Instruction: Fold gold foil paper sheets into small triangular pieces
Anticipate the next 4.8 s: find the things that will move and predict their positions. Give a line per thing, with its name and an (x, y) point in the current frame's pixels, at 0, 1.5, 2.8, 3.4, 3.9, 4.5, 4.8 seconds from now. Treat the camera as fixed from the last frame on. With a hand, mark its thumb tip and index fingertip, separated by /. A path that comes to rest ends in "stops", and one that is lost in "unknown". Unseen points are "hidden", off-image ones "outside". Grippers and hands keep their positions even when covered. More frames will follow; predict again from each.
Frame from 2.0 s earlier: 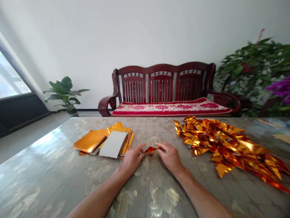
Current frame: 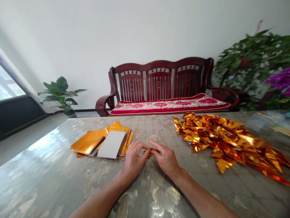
folded gold foil piece: (150, 153) (147, 155) (147, 160) (148, 153) (149, 155) (150, 156) (151, 157)
right hand: (153, 150)/(149, 141) (152, 151)/(149, 153) (153, 153)/(150, 153) (150, 150)/(150, 153) (153, 150)/(152, 152) stops

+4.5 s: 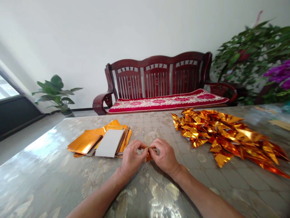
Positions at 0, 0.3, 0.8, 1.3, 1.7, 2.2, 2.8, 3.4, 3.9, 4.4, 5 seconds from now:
folded gold foil piece: (148, 154) (150, 154) (151, 155) (152, 156) (153, 156) (153, 156) (152, 157) (152, 156) (153, 144) (152, 144) (150, 146)
right hand: (152, 148)/(151, 151) (152, 147)/(152, 151) (152, 147)/(152, 150) (152, 149)/(152, 151) (153, 149)/(152, 151) (153, 149)/(152, 152) (153, 149)/(152, 151) (151, 148)/(150, 150) (157, 138)/(155, 139) (155, 139)/(155, 141) (152, 142)/(153, 144)

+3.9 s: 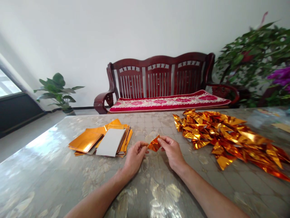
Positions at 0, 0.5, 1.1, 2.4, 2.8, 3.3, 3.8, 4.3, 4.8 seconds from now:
folded gold foil piece: (155, 144) (154, 145) (151, 146) (150, 140) (150, 141) (149, 138) (152, 141) (154, 144) (154, 145)
left hand: (146, 147)/(148, 146) (148, 150)/(149, 146) (147, 148)/(146, 145) (148, 148)/(143, 149) (150, 147)/(143, 147) (148, 145)/(140, 144) (148, 148)/(142, 145) stops
right hand: (158, 138)/(157, 139) (157, 139)/(156, 142) (154, 143)/(154, 145) (149, 149)/(148, 151) (151, 147)/(150, 151) (152, 148)/(152, 148) (149, 148)/(155, 136) (150, 150)/(152, 135) (150, 151)/(151, 136)

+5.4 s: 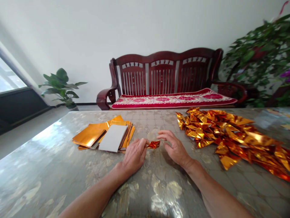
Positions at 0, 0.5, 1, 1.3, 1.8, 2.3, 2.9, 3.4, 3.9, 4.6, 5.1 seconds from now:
folded gold foil piece: (154, 144) (153, 146) (153, 147) (153, 147) (152, 147) (151, 142) (161, 133) (216, 127) hidden hidden hidden
left hand: (145, 147)/(148, 147) (145, 149)/(148, 150) (149, 149)/(152, 151) (148, 149)/(153, 151) (150, 148)/(153, 151) (147, 144)/(149, 145) (145, 144)/(145, 135) (145, 145)/(148, 141) (145, 145)/(148, 144) (124, 133)/(126, 132) (117, 137)/(117, 135)
right hand: (167, 144)/(157, 138) (162, 146)/(154, 146) (159, 148)/(154, 150) (158, 148)/(153, 150) (156, 147)/(151, 149) (157, 145)/(150, 144) (169, 136)/(167, 133) (216, 125)/(214, 125) (229, 128)/(227, 123) (164, 143)/(157, 142) (164, 142)/(158, 143)

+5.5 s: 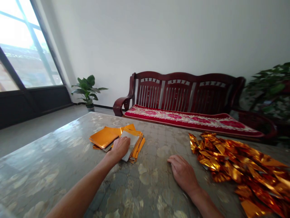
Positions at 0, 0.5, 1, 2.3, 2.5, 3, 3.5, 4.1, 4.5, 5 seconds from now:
gold foil sheet with white back: (128, 145) (129, 146) (130, 144) (129, 145) (129, 146) (158, 161) (163, 156) (165, 155) stops
left hand: (128, 142)/(128, 145) (129, 145)/(128, 146) (133, 148)/(130, 144) (128, 142)/(128, 145) (128, 142)/(128, 145) (155, 163)/(154, 164) (170, 173)/(169, 164) (159, 164)/(159, 166) (160, 162)/(158, 166) (157, 159)/(154, 163)
right hand: (174, 163)/(168, 162) (174, 163)/(168, 163) (175, 163)/(168, 163) (174, 162)/(168, 163) (174, 162)/(168, 163) (177, 164)/(168, 151) (175, 162)/(172, 165) (172, 167)/(172, 170) (173, 164)/(172, 167) (173, 162)/(174, 166)

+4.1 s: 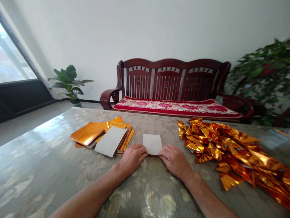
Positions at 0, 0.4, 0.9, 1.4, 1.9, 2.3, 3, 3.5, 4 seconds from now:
left hand: (147, 154)/(147, 155) (147, 152)/(146, 156) (145, 149)/(142, 153) (144, 149)/(141, 154) (142, 148)/(140, 153) (143, 147)/(141, 152) stops
right hand: (160, 155)/(160, 157) (161, 152)/(160, 154) (161, 150)/(162, 154) (161, 149)/(165, 155) stops

